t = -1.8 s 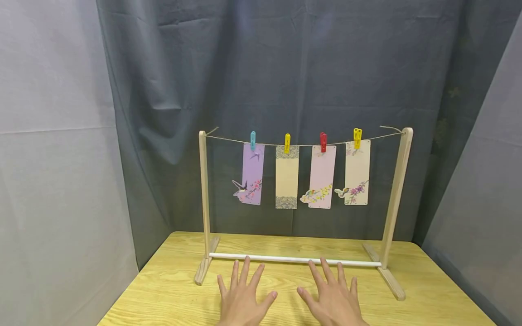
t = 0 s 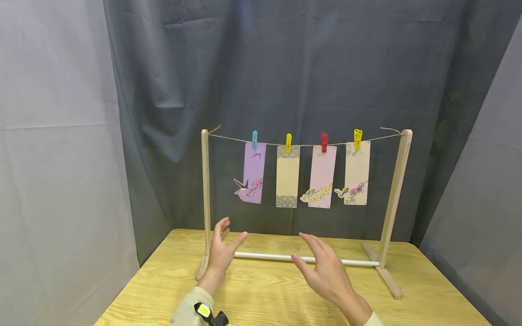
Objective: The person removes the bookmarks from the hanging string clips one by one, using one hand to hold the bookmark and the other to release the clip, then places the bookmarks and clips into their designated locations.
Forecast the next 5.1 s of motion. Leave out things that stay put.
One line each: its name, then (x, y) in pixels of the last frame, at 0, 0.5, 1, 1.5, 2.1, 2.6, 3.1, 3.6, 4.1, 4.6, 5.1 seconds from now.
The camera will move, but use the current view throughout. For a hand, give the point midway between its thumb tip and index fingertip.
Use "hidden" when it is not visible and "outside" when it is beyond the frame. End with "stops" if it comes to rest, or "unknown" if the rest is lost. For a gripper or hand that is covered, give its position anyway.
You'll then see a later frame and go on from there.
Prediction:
left hand: (245, 223) (246, 211) (241, 204) (239, 199) (240, 198) (244, 196) (244, 197) (247, 194) stops
right hand: (302, 241) (302, 228) (309, 210) (301, 200) (300, 183) (296, 179) (290, 175) (287, 168) (280, 165) (281, 158) (275, 147)

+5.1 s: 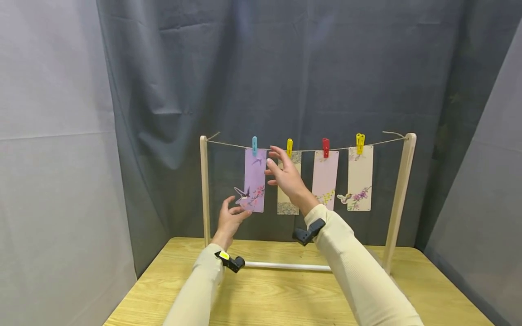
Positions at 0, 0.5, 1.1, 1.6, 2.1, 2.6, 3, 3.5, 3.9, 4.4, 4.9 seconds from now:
right hand: (276, 153) (272, 147) (269, 145) (269, 145) (260, 146) (260, 144) (259, 143) (263, 142) (265, 141) (270, 139) (273, 139)

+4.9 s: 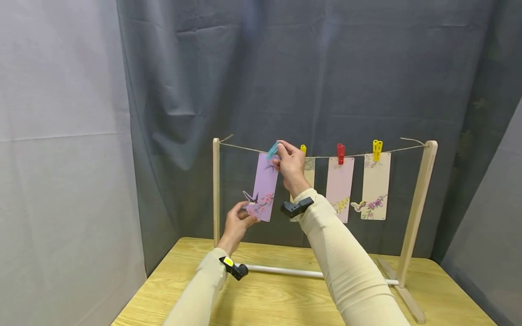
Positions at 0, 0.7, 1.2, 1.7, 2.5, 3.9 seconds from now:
purple bookmark with swallows and blossoms: (265, 187) (263, 189) (263, 189) (263, 188) (264, 193) (266, 204)
light blue clothespin: (272, 151) (275, 149) (277, 148) (276, 147) (278, 156) (288, 167)
left hand: (262, 208) (260, 211) (260, 210) (259, 210) (261, 215) (264, 226)
right hand: (285, 143) (289, 142) (291, 141) (292, 142) (294, 151) (303, 160)

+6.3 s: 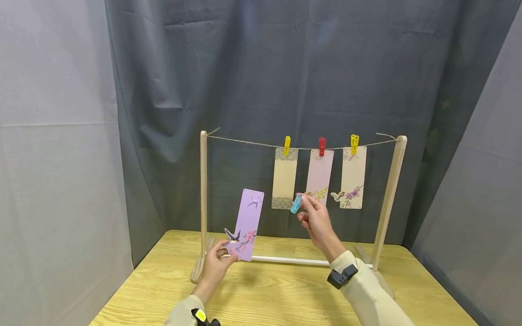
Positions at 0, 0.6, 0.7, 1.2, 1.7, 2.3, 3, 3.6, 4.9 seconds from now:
purple bookmark with swallows and blossoms: (248, 225) (247, 235) (246, 237) (242, 243) (238, 249) (232, 254) (230, 260) (227, 268) (217, 282)
light blue clothespin: (296, 205) (303, 213) (303, 214) (309, 219) (314, 228) (336, 255) (345, 274) (343, 272) (345, 276)
left hand: (242, 245) (240, 256) (240, 258) (235, 264) (231, 271) (224, 276) (221, 282) (219, 288) (212, 299)
right hand: (306, 194) (312, 201) (312, 203) (318, 209) (322, 217) (343, 242) (349, 259) (347, 265) (346, 269)

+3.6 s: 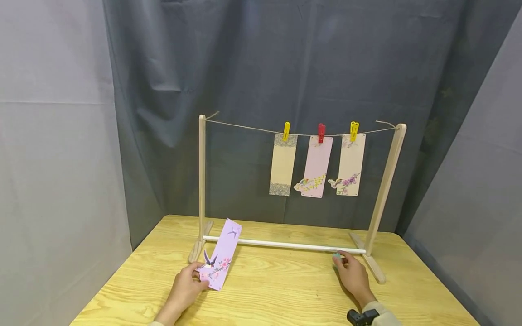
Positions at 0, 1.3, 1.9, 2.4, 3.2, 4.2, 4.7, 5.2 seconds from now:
purple bookmark with swallows and blossoms: (224, 253) (215, 266) (213, 267) stops
left hand: (217, 271) (210, 282) stops

